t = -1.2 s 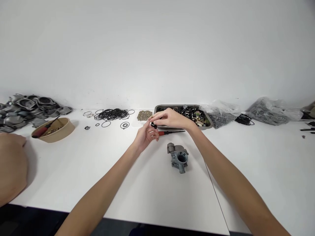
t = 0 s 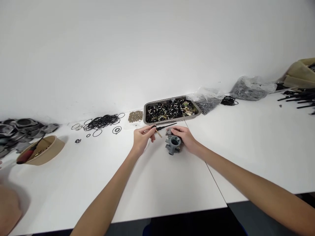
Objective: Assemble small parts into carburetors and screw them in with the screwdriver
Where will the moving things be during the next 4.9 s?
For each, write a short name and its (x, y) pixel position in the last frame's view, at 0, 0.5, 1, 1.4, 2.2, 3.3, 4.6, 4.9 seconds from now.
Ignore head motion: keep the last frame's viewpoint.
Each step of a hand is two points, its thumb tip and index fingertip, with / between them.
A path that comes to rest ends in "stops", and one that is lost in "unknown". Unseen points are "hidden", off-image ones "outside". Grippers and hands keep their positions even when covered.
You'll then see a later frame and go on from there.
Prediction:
grey metal carburetor: (173, 142) (174, 142) (175, 140) (176, 140) (176, 141) (177, 141) (178, 142) (173, 155)
brass shaft with black lever: (158, 132) (161, 135) (162, 132) (169, 136) (169, 139) (169, 139) (170, 140) (165, 157)
left hand: (156, 128)/(157, 127) (160, 129)/(160, 130) (160, 128)/(160, 131) (170, 137)/(170, 133) (169, 137)/(169, 134) (171, 139)/(169, 136) (157, 132)/(160, 130) (154, 134)/(154, 129)
right hand: (170, 130)/(167, 130) (172, 128)/(169, 130) (174, 126)/(172, 129) (176, 125)/(174, 128) (174, 128)/(171, 129) (173, 129)/(170, 130) (173, 129)/(169, 131) (165, 142)/(161, 143)

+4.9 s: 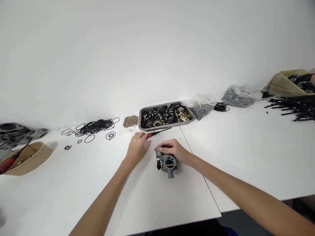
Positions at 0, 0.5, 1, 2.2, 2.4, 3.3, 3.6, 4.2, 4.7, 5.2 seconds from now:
grey metal carburetor: (167, 163) (164, 166) (163, 167) (167, 164) stops
red-handled screwdriver: (154, 134) (155, 138) (110, 130) (108, 137) (110, 136) stops
round brass valve plate: hidden hidden hidden (182, 118) (181, 117) (172, 121) (170, 133) (166, 151) (168, 162) (168, 163)
left hand: (149, 140)/(150, 135) (153, 142)/(151, 141) (106, 129)/(106, 130) (102, 135)/(99, 138) (104, 135)/(102, 136) stops
right hand: (159, 149)/(155, 150) (158, 148)/(153, 151) (159, 145)/(156, 147) (181, 118)/(184, 118) (182, 116)/(183, 117) (172, 120)/(174, 122) (169, 133)/(170, 133) (169, 150)/(168, 151) (172, 158)/(170, 162) (171, 161)/(166, 163)

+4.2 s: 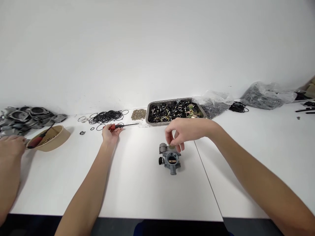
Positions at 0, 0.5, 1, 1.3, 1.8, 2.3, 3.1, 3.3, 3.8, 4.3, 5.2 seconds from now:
red-handled screwdriver: (119, 126) (119, 126) (119, 126) (118, 126) (118, 126) (118, 126) (119, 126) (118, 125) (118, 126) (119, 126) (131, 123)
round brass valve plate: (171, 147) (172, 158) stops
left hand: (113, 125)/(112, 126) (113, 125)/(113, 125) (113, 125)/(113, 125) (114, 125)/(113, 125) (113, 125)/(113, 125) (113, 125)/(112, 125) (113, 125)/(112, 125) (113, 125)/(112, 125) (113, 125)/(113, 125) (113, 125)/(113, 125) (125, 119)/(124, 120)
right hand: (174, 146)/(173, 147) (176, 154)/(174, 159) (176, 157)/(170, 158) (174, 158)/(166, 156) (173, 160)/(168, 152) (179, 154)/(181, 155) (179, 151)/(180, 155) (178, 152)/(179, 153) (179, 154)/(181, 156) (175, 156)/(174, 151) (168, 137)/(168, 135)

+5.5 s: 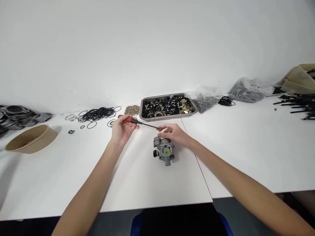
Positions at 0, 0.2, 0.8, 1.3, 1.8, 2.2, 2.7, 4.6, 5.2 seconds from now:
red-handled screwdriver: (135, 121) (135, 121) (136, 122) (136, 117) (144, 105) (135, 112) (132, 112) (73, 119) hidden
tiny screw: hidden hidden (160, 130) (162, 131) (166, 135) hidden hidden hidden (143, 106)
left hand: (128, 116)/(131, 117) (129, 116)/(131, 117) (129, 116)/(132, 118) (134, 111)/(135, 114) (149, 99)/(150, 103) (140, 103)/(140, 110) (138, 103)/(139, 108) unknown
right hand: (157, 134)/(157, 130) (156, 134)/(156, 132) (158, 132)/(160, 133) (160, 134)/(162, 135) (164, 140)/(164, 137) (163, 154)/(158, 145) (163, 165)/(150, 147) (205, 234)/(198, 230) (148, 100)/(152, 113)

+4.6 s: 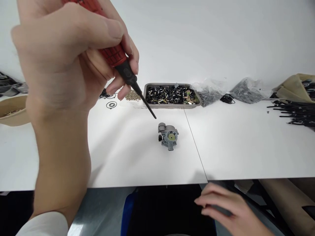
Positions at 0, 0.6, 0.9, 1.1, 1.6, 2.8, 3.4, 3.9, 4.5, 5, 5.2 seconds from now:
red-handled screwdriver: (117, 58) hidden hidden hidden hidden (132, 40) (162, 68) (172, 98) (174, 98) (176, 100) (177, 103)
tiny screw: hidden (167, 79) (170, 85) (171, 86) (167, 88) (181, 101) (188, 107) (180, 124) (182, 124) stops
right hand: (202, 207)/(196, 204) (181, 70)/(173, 91) (175, 76)/(170, 94) (174, 79)/(173, 97) (167, 82)/(170, 97) (165, 145)/(158, 138) stops

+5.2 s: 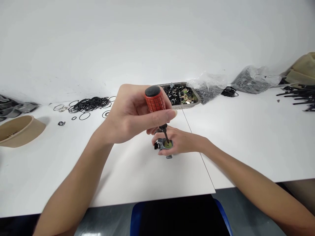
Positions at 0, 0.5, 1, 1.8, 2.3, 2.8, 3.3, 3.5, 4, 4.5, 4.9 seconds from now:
red-handled screwdriver: (159, 115) (162, 118) (163, 119) (166, 117) (164, 118) (169, 118) (167, 120) (168, 124) (171, 122) (167, 120) (165, 118)
left hand: (175, 116)/(173, 120) (178, 117)/(173, 121) (179, 122)/(173, 126) (182, 117)/(188, 106) (175, 122)/(191, 100) (179, 118)/(195, 89) (177, 118)/(200, 102) (179, 123)/(197, 105) (180, 123)/(205, 100) (173, 121)/(199, 102) (175, 114)/(195, 99)

